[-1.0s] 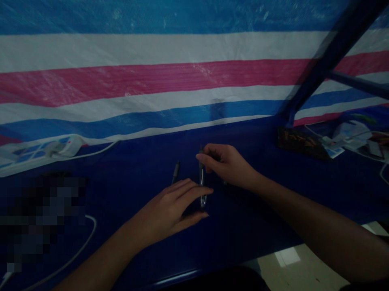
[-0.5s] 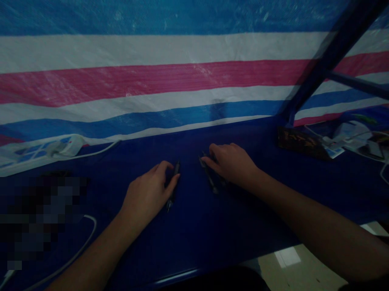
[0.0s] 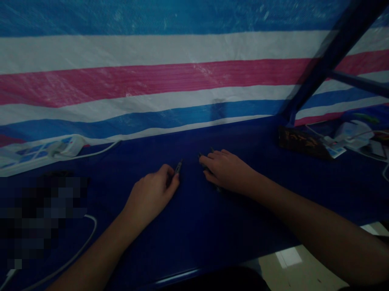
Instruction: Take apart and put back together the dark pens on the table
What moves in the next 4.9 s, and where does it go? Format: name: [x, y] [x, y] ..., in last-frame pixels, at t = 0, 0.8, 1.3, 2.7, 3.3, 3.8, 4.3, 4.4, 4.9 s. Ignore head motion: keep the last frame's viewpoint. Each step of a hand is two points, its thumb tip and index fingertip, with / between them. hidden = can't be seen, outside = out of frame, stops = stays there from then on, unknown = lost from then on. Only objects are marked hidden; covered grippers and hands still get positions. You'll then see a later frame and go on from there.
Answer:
dark pen with grey grip: [175, 176] [188, 182] [197, 182] [190, 172] [188, 170] [189, 171] [189, 161] [189, 162] [188, 169]
left hand: [179, 175]/[172, 180] [193, 187]/[193, 185] [189, 182]/[183, 203] [187, 176]/[190, 179] [182, 174]/[188, 181] [188, 177]/[191, 170] [183, 172]/[187, 168] [182, 171]/[186, 167] [186, 175]/[191, 175]
right hand: [204, 171]/[201, 165] [187, 168]/[206, 187] [192, 194]/[208, 188] [197, 173]/[191, 159] [197, 168]/[198, 159] [201, 166]/[203, 157] [202, 149]/[204, 139] [202, 150]/[203, 141] [193, 161]/[200, 159]

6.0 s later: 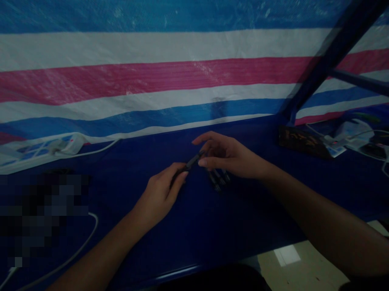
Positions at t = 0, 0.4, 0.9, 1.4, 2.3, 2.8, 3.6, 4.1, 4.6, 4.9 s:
dark pen with grey grip: [188, 166] [189, 172] [191, 173] [195, 176] [200, 177] [199, 178] [200, 179] [200, 179] stops
left hand: [188, 173]/[191, 173] [192, 180]/[195, 179] [194, 181]/[195, 178] [203, 202]/[205, 169] [205, 211]/[205, 206] [205, 211]/[207, 204] [206, 213]/[208, 202] [208, 211]/[208, 208] [208, 208]/[210, 205] [208, 211]/[212, 202]
right hand: [197, 164]/[195, 152] [194, 166]/[195, 159] [191, 161]/[196, 163] [198, 142]/[212, 153] [190, 161]/[205, 166] [189, 163]/[200, 167] [189, 165]/[199, 168] [190, 164]/[199, 168] [192, 158]/[201, 167] [191, 157]/[201, 166]

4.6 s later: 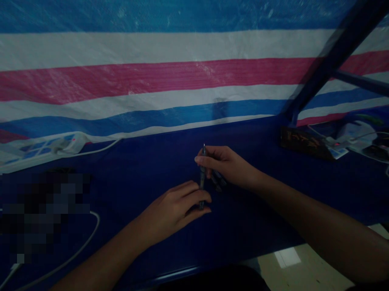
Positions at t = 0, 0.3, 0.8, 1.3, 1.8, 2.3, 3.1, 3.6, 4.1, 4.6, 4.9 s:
dark pen with grey grip: [202, 177] [203, 177] [204, 172] [204, 156] [199, 161] [185, 187] [182, 183] [198, 177] [198, 187] [198, 177] [200, 176]
left hand: [209, 209]/[211, 205] [209, 211]/[213, 202] [201, 201]/[216, 185] [189, 175]/[185, 174] [189, 179]/[187, 187] [173, 184]/[171, 171] [184, 182]/[181, 168] [200, 202]/[211, 189] [206, 217]/[206, 192] [204, 205]/[205, 186] [205, 204]/[207, 183]
right hand: [194, 158]/[202, 167] [193, 158]/[202, 166] [198, 146]/[201, 162] [208, 131]/[207, 147] [207, 141]/[208, 127] [186, 194]/[188, 190] [186, 197]/[182, 189] [199, 170]/[188, 166] [197, 174]/[184, 171] [199, 168]/[184, 164] [201, 165]/[187, 163]

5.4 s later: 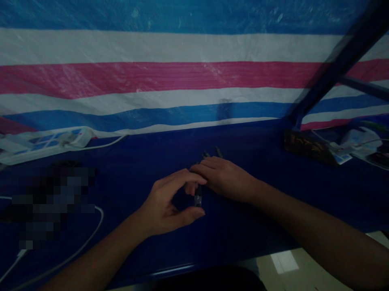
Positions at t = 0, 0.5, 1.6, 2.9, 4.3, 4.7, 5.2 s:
dark pen with grey grip: [207, 161] [207, 161] [207, 161] [197, 174] [185, 178] stops
dark pen with grey grip: [198, 192] [186, 180] [190, 197] [192, 172] [181, 160] stops
dark pen with grey grip: [207, 154] [207, 154] [207, 154] [202, 172] [190, 177] stops
dark pen with grey grip: [219, 152] [219, 152] [219, 152] [209, 171] [218, 173] [203, 166] [204, 169]
left hand: [206, 209]/[206, 183] [194, 181]/[202, 171] [198, 222]/[208, 204] [204, 191]/[207, 184] [198, 176]/[193, 183] [197, 176]/[195, 179] [198, 178]/[199, 174]
right hand: [196, 177]/[190, 175] [184, 192]/[183, 185] [192, 185]/[193, 185] [204, 172]/[203, 170] [209, 167]/[210, 160] [204, 156]/[212, 154] [200, 152]/[221, 175]

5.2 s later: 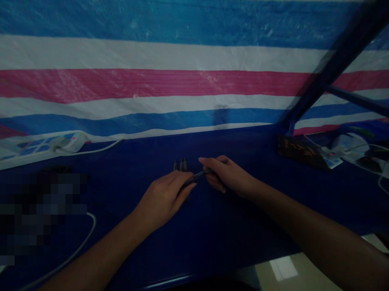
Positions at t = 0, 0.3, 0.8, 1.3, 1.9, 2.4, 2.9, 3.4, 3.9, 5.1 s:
dark pen with grey grip: [199, 175] [201, 179] [197, 171] [194, 167] [193, 166] [195, 163] [190, 169] [190, 168] [192, 163] [192, 169]
left hand: [194, 184]/[195, 179] [193, 183]/[198, 193] [187, 176]/[192, 179] [185, 172]/[192, 167] [183, 171]/[190, 173] [186, 174]/[188, 175] [187, 176]/[190, 177] [184, 174]/[188, 170] [183, 171]/[186, 169] [188, 175]/[190, 173]
right hand: [196, 157]/[216, 180] [195, 166]/[219, 177] [200, 161]/[207, 169] [202, 168]/[201, 148] [200, 167]/[201, 160] [204, 154]/[211, 151] [199, 168]/[201, 161] [197, 163]/[202, 162] [201, 162]/[205, 159] [202, 159]/[211, 169]

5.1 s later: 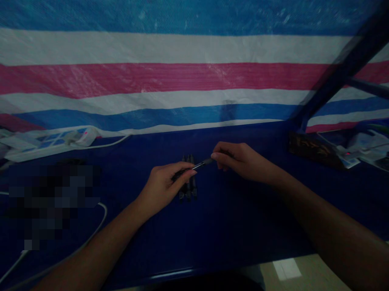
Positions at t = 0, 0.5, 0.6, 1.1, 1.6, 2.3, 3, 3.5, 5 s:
dark pen with grey grip: [193, 178] [193, 178] [193, 178] [193, 178] [193, 178] [193, 178] [193, 178] [192, 170] [204, 172]
dark pen with grey grip: [201, 164] [199, 164] [201, 157] [208, 169] [207, 169] [205, 166] [204, 169] [218, 163] [223, 178]
left hand: [195, 171]/[196, 169] [195, 170]/[195, 159] [192, 169]/[194, 158] [208, 204]/[209, 196] [210, 201]/[212, 190] [209, 196]/[211, 186] [209, 198]/[212, 187] [201, 184]/[185, 192] [200, 178]/[198, 189]
right hand: [209, 155]/[218, 166] [209, 148]/[219, 165] [213, 141]/[218, 156] [209, 149]/[218, 161] [200, 159]/[208, 165] [199, 162]/[209, 171] [199, 163]/[208, 172] [213, 160]/[220, 166] [208, 149]/[223, 174]

